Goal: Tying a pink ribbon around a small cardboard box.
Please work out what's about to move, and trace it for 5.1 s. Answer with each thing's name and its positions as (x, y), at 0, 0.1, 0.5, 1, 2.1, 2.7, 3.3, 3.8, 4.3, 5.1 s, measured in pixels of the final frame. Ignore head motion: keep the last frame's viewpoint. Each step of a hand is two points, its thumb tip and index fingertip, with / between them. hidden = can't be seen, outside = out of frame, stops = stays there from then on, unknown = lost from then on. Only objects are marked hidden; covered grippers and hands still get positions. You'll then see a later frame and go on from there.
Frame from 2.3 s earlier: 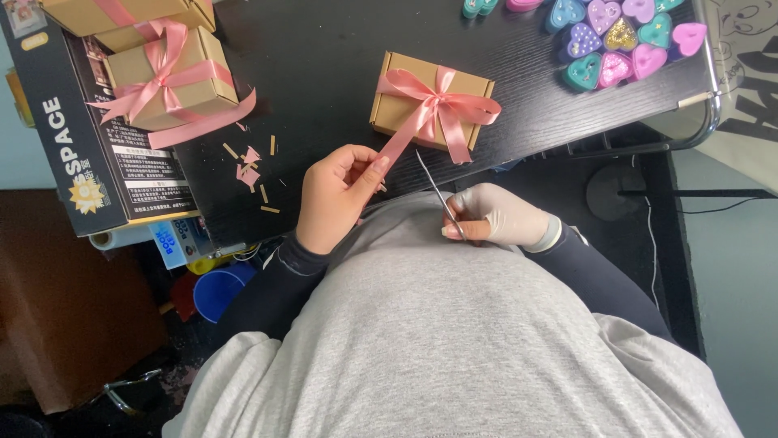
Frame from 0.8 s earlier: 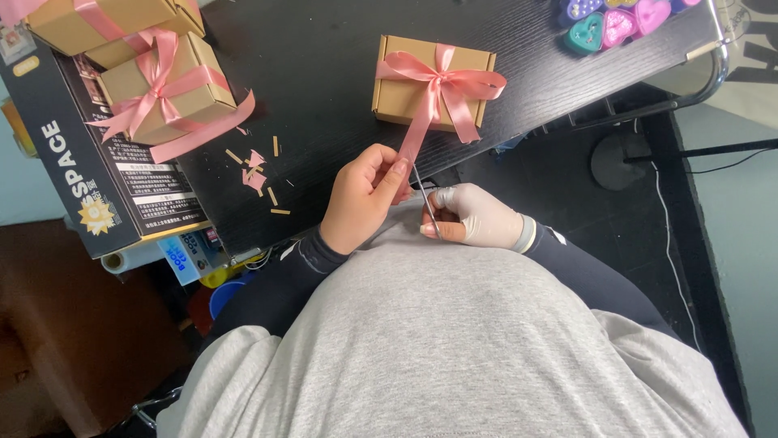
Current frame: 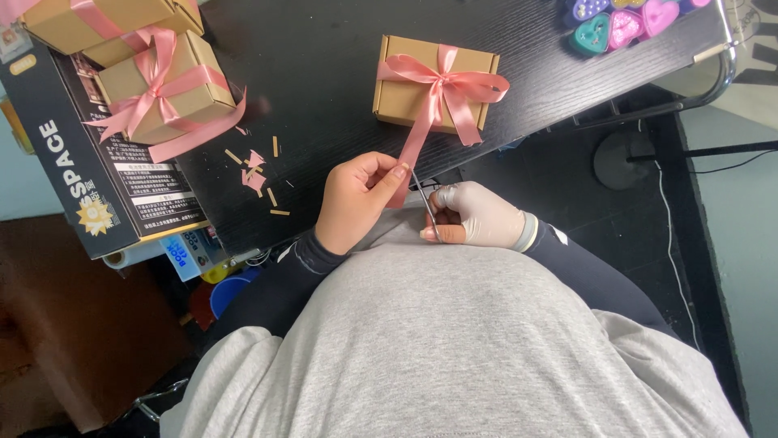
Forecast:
small metal scissors: (425, 202) (426, 202) (425, 201) (424, 202) (424, 196) (423, 191) (422, 186) (423, 186) (451, 177) (431, 187)
pink ribbon offcut: hidden hidden hidden hidden hidden hidden hidden (403, 177) (276, 188) (123, 207)
left hand: (404, 170)/(408, 176) (403, 169)/(406, 174) (405, 169)/(408, 175) (403, 169)/(407, 173) (403, 168)/(405, 173) (405, 171)/(407, 176) (406, 173)/(407, 175) (406, 172)/(410, 176) (230, 171)/(235, 170) (229, 149)/(201, 133)
right hand: (423, 239)/(437, 231) (424, 239)/(438, 232) (421, 238)/(435, 231) (420, 241)/(435, 232) (420, 232)/(441, 232) (420, 228)/(450, 230) (421, 224)/(450, 228) (421, 221)/(443, 229) (451, 217)/(461, 215) (435, 226)/(443, 222)

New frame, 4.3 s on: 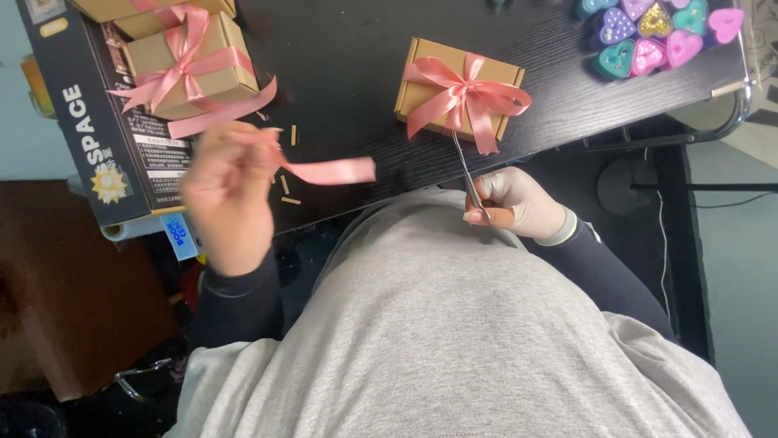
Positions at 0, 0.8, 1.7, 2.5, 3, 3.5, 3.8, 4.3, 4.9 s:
small cardboard box: (459, 90) (459, 90) (442, 95) (393, 123) (387, 145) (389, 156) (399, 155) stops
pink ribbon bow: (464, 90) (464, 90) (484, 106) (408, 96) (403, 115) (389, 150) (389, 143) (391, 152) (389, 156)
small metal scissors: (470, 180) (451, 188) (540, 172) (503, 135) (446, 54) (454, 42) (493, 76) (431, 151) (424, 142)
pink ribbon offcut: (314, 168) (121, 187) (224, 144) stops
left hand: (265, 148)/(269, 148) (259, 129)/(233, 110) (483, 135)/(503, 104) (440, 130)/(416, 80) (422, 139)/(390, 98) (413, 114)/(393, 102) (416, 110)/(406, 103) (400, 98)/(396, 100) (399, 105)/(394, 105)
right hand: (467, 219)/(476, 219) (451, 226)/(459, 224) (527, 215)/(517, 226) (483, 137)/(486, 129) (442, 109)/(458, 74) (440, 96)/(449, 59) (458, 105)/(465, 96) (423, 191)/(447, 204) (415, 186)/(442, 193)

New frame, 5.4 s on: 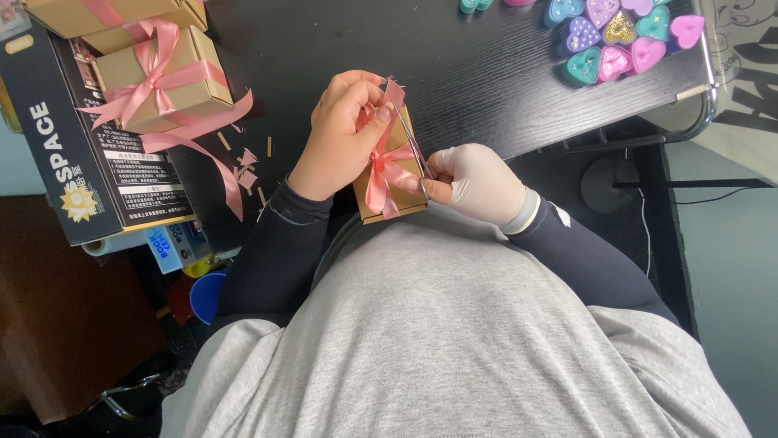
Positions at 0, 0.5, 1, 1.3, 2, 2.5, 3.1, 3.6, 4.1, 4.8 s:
small metal scissors: (413, 146) (414, 143) (414, 143) (413, 143) (415, 141) (415, 140) (416, 139) (419, 142) (420, 142) (431, 142)
left hand: (391, 110)/(382, 110) (391, 109)/(381, 112) (387, 109)/(381, 114) (388, 109)/(380, 113) (389, 112)/(383, 115) (390, 112)/(379, 118) (394, 115)/(382, 119) (395, 124)/(391, 126) (395, 124)/(391, 126) (393, 114)/(392, 119)
right hand: (406, 188)/(431, 192) (403, 186)/(429, 194) (407, 188)/(427, 192) (416, 187)/(428, 190) (413, 184)/(430, 191) (423, 182)/(431, 186) (425, 181)/(440, 190) (433, 181)/(452, 193) stops

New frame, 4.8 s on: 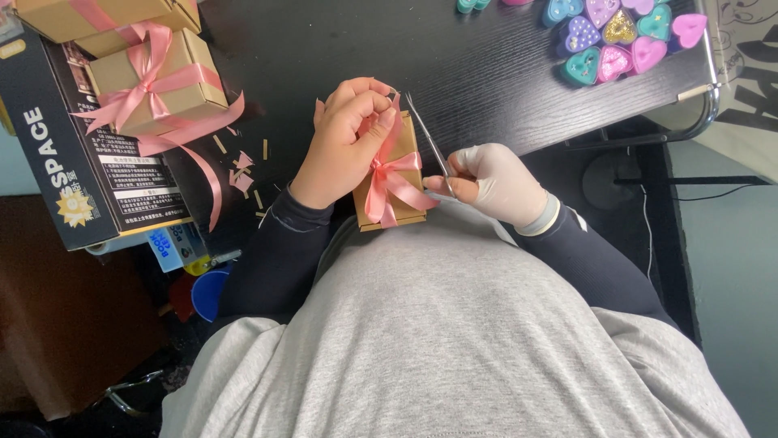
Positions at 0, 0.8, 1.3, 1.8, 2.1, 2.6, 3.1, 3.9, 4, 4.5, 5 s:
small metal scissors: (430, 144) (419, 149) (417, 147) (419, 148) (419, 149) (421, 145) (432, 144) (421, 155) (420, 153) (421, 151) (471, 109)
right hand: (430, 184)/(451, 197) (426, 192)/(443, 196) (419, 192)/(439, 198) (428, 189)/(446, 197) (430, 190)/(447, 198) (431, 182)/(444, 194) (438, 178)/(450, 191) (425, 195)/(440, 200) (424, 193)/(440, 200) (423, 191)/(437, 199) (454, 142)/(462, 164)

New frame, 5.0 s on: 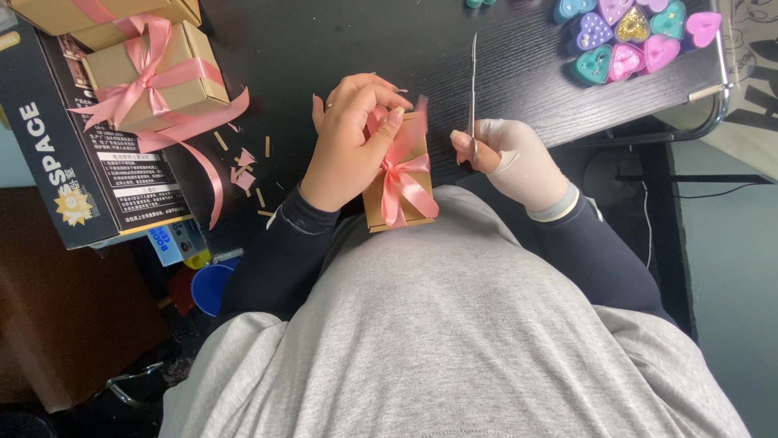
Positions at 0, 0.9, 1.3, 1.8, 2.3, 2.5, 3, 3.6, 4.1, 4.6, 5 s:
small cardboard box: (396, 170) (374, 160) (347, 155) (346, 147) (354, 124) (379, 123) (388, 129) (398, 134) stops
pink ribbon bow: (394, 168) (370, 155) (350, 149) (352, 137) (365, 110) (395, 110) (390, 121) (397, 128) (414, 122) stops
small metal scissors: (473, 103) (469, 71) (495, 87) (445, 114) (485, 107) (453, 114) (495, 120) (437, 135) (480, 109) (469, 225) (464, 220)
left hand: (398, 113)/(398, 114) (389, 223)/(320, 124) (315, 212)/(245, 119) (352, 191)/(233, 114) (366, 176)/(225, 116) (390, 172)/(273, 110) (403, 184)/(324, 133) (416, 212)/(335, 131) (416, 159)/(426, 154) (417, 152)/(435, 137) (425, 156)/(434, 154)
right hand: (455, 137)/(463, 160) (457, 92)/(426, 103) (459, 119)/(453, 118) (438, 157)/(444, 115) (439, 165)/(453, 122) (408, 178)/(418, 119) (454, 159)/(477, 120) (411, 179)/(417, 125) (444, 166)/(456, 131) (492, 251)/(512, 249) (485, 248)/(503, 247)

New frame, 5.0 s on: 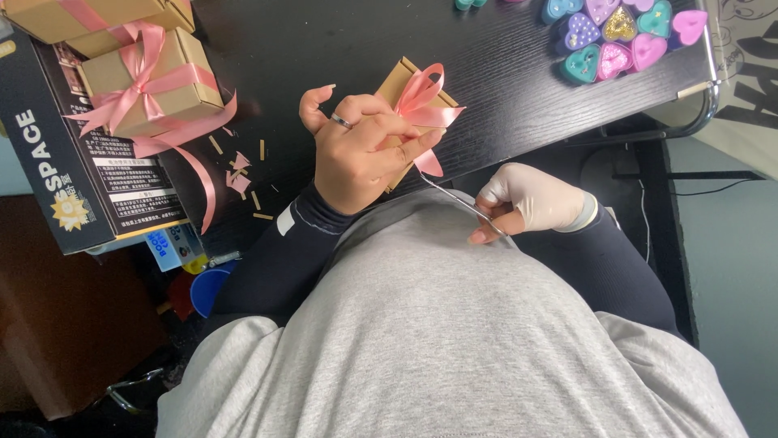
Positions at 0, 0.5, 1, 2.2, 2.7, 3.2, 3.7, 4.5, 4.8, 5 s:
small cardboard box: (402, 122) (401, 122) (402, 121) (403, 122) (402, 124) (404, 126) (404, 126) (404, 131) (393, 152) (389, 166)
pink ribbon bow: (416, 113) (414, 113) (414, 113) (415, 113) (413, 117) (406, 119) (406, 119) (405, 126) (393, 146) (390, 161)
small metal scissors: (466, 207) (463, 204) (461, 202) (456, 203) (537, 99) (515, 69) (532, 82) (538, 114) (513, 93) (505, 95)
left hand: (427, 141)/(436, 138) (435, 145)/(434, 139) (425, 145)/(441, 142) (433, 147)/(435, 144) (409, 150)/(414, 126) (220, 162)/(217, 171) (254, 162)/(225, 140) (406, 183)/(326, 117) (387, 203)/(289, 116) (381, 219)/(282, 123)
right hand: (486, 234)/(504, 232) (480, 232)/(499, 229) (478, 230)/(499, 227) (478, 225)/(502, 225) (501, 145)/(508, 166) (477, 122)/(484, 141) (477, 115)/(491, 115) (476, 139)/(480, 98) (505, 121)/(534, 65) (518, 120)/(544, 73)

